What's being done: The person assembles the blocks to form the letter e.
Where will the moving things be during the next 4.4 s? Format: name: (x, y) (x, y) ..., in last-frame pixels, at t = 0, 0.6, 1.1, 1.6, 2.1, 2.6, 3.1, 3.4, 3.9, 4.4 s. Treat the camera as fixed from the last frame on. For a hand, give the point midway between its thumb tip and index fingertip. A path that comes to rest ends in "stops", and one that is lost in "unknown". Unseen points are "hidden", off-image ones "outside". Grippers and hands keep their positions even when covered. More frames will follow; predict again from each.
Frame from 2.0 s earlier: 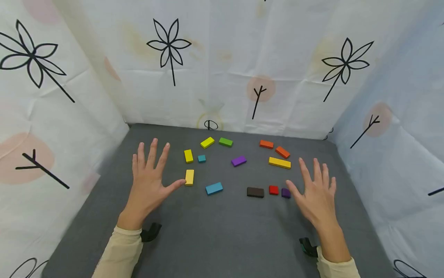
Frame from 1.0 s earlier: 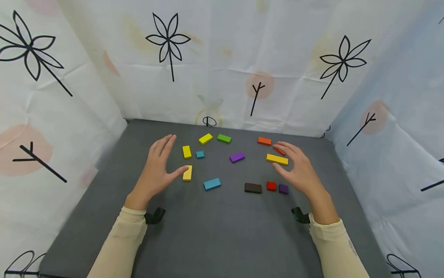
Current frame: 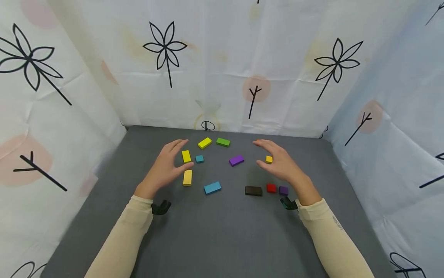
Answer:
small teal block: (200, 159) (200, 159) (200, 159) (200, 159) (201, 157) (202, 157) (206, 156) (211, 154) (219, 154) (225, 159)
left hand: (189, 154) (196, 152) (200, 153) (203, 156) (203, 158) (202, 158) (206, 156) (211, 155) (220, 155) (226, 159)
right hand: (255, 153) (247, 151) (243, 153) (237, 155) (235, 158) stops

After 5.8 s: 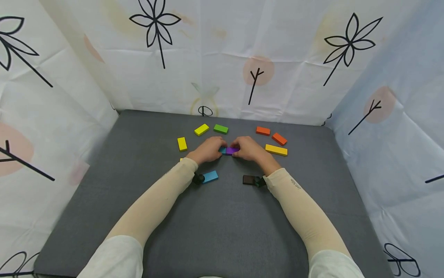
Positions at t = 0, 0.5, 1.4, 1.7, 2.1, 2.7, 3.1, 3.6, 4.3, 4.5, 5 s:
long yellow block: (276, 150) (276, 150) (276, 150) (276, 150) (274, 149) (274, 149) (273, 148) (271, 148) (263, 148) (260, 148) (253, 149)
left hand: (224, 150) (224, 150) (237, 162) stops
right hand: (230, 151) (230, 151) (264, 143) (271, 142) (277, 147) (274, 150) (274, 149) (271, 148) (264, 149) (262, 149) (255, 149)

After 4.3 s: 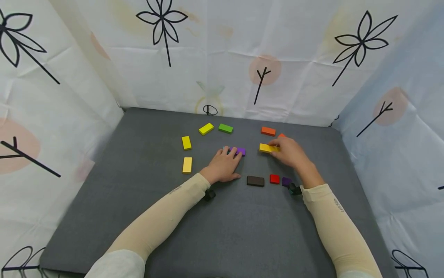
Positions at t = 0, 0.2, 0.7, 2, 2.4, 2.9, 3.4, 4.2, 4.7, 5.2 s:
long yellow block: (269, 149) (267, 149) (260, 149) (254, 153) stops
left hand: (241, 165) (241, 165) (241, 165) (241, 165) (241, 166) (240, 166) (241, 166) (247, 163) (251, 164) (252, 163)
right hand: (269, 149) (267, 149) (260, 150) (253, 153) (253, 154) (253, 153) (253, 153) (254, 154) (255, 155) (258, 150)

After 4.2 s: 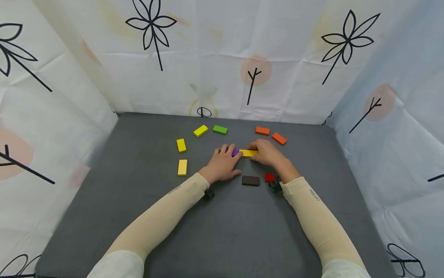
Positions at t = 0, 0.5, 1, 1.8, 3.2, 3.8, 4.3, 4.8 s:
right hand: (248, 154) (249, 155) (251, 150) (278, 134) (277, 137) (276, 136) (274, 137) (272, 139)

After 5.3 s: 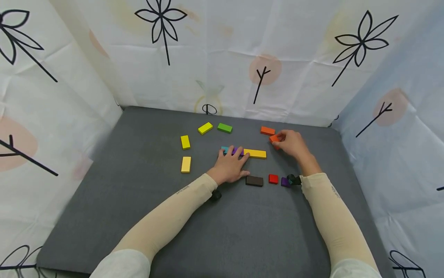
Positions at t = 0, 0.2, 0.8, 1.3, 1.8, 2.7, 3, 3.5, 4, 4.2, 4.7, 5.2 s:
orange block: (275, 140) (273, 140) (268, 140) (265, 142) stops
right hand: (274, 140) (272, 140) (268, 140) (264, 142) (261, 142) (261, 143) (261, 143) (261, 143) (267, 132) (269, 128) stops

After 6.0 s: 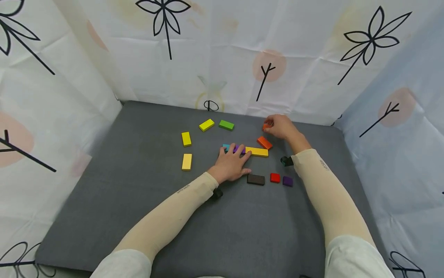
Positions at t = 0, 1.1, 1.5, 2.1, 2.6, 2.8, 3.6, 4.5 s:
right hand: (264, 127) (262, 140) (262, 139) (263, 137) (269, 124) (269, 125) (266, 127) (258, 127)

